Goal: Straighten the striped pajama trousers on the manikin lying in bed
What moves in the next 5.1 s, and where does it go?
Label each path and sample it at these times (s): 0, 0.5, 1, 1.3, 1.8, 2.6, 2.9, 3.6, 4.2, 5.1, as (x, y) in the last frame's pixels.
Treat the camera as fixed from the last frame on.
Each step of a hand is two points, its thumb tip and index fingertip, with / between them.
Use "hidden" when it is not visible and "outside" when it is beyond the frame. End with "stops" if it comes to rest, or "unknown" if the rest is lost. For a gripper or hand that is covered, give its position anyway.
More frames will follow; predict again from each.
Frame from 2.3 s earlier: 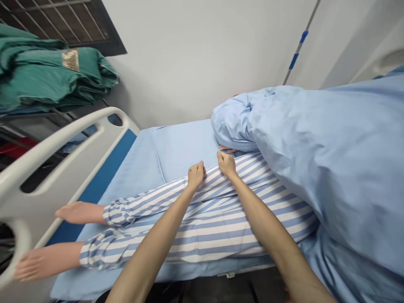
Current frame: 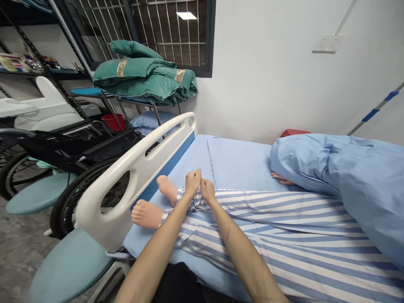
left hand: (199, 169)/(199, 180) (201, 179)/(203, 186) (200, 180)/(202, 186) (201, 181)/(202, 187) (204, 176)/(205, 186) (206, 181)/(208, 186) (205, 181)/(209, 187) (208, 181)/(209, 189) (219, 181)/(222, 189) (218, 182)/(220, 190)
right hand: (201, 178)/(199, 188) (203, 177)/(202, 187) (202, 165)/(205, 176) (205, 181)/(206, 190) (208, 178)/(209, 188) (207, 179)/(208, 188) (211, 168)/(212, 179) (219, 176)/(219, 187) (224, 174)/(223, 183) (232, 178)/(235, 189)

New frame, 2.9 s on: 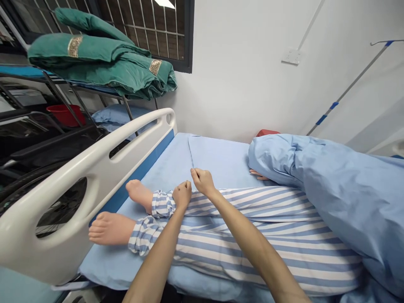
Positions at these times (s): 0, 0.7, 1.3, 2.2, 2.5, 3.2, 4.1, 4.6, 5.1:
left hand: (186, 182)/(190, 189) (189, 183)/(190, 190) (201, 181)/(203, 189) (200, 183)/(201, 191) (202, 184)/(200, 191) (216, 178)/(218, 186) (215, 180)/(218, 187) (218, 180)/(219, 188) (231, 178)/(233, 187)
right hand: (192, 169)/(193, 180) (200, 177)/(200, 188) (206, 174)/(205, 184) (214, 178)/(217, 188) (216, 177)/(217, 188) (202, 178)/(204, 176) (230, 175)/(233, 185) (232, 175)/(232, 186) (238, 172)/(238, 182)

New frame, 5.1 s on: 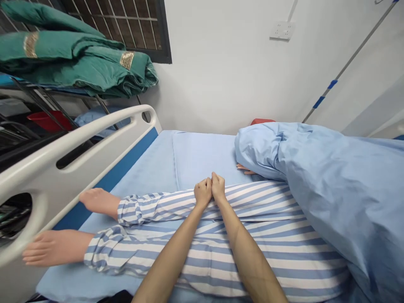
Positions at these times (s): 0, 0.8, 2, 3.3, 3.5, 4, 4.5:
blue and white striped pajama trousers: (218, 229) (219, 232) (204, 235) (208, 242) (210, 246) (209, 245) (212, 240)
right hand: (213, 171)/(215, 181) (229, 164)/(233, 177) (227, 181)/(227, 187) (132, 231)/(129, 244) (142, 225)/(137, 242) (147, 230)/(145, 251) (156, 229)/(154, 246)

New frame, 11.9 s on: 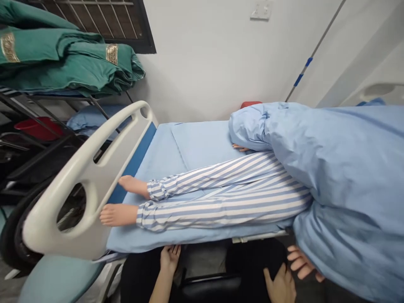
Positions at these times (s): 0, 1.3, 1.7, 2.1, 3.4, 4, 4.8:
blue and white striped pajama trousers: (224, 194) (212, 194) (212, 192) (206, 192) (213, 192) (215, 189) (213, 188)
right hand: (265, 267)/(278, 253) (174, 227)/(174, 235) (156, 196)/(159, 200) (164, 189)/(163, 195) (174, 190)/(173, 196) (183, 193)/(183, 199) (189, 190)/(186, 196)

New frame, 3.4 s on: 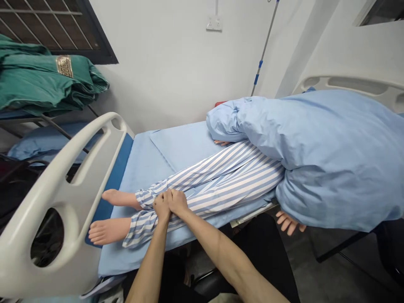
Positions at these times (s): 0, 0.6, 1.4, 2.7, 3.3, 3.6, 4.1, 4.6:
blue and white striped pajama trousers: (205, 187) (206, 184) (204, 183) (199, 185) (192, 189) (191, 187) (196, 186) (197, 187)
left hand: (165, 192)/(167, 200) (168, 192)/(167, 201) (177, 190)/(181, 195) (189, 173)/(189, 183) (194, 180)/(197, 188) (196, 180)/(198, 189) (203, 181)/(203, 189) (218, 172)/(219, 179)
right hand: (166, 191)/(166, 198) (176, 192)/(176, 198) (181, 188)/(179, 194) (199, 179)/(195, 188) (199, 181)/(198, 189) (207, 169)/(208, 178) (215, 174)/(214, 183) (222, 170)/(222, 180)

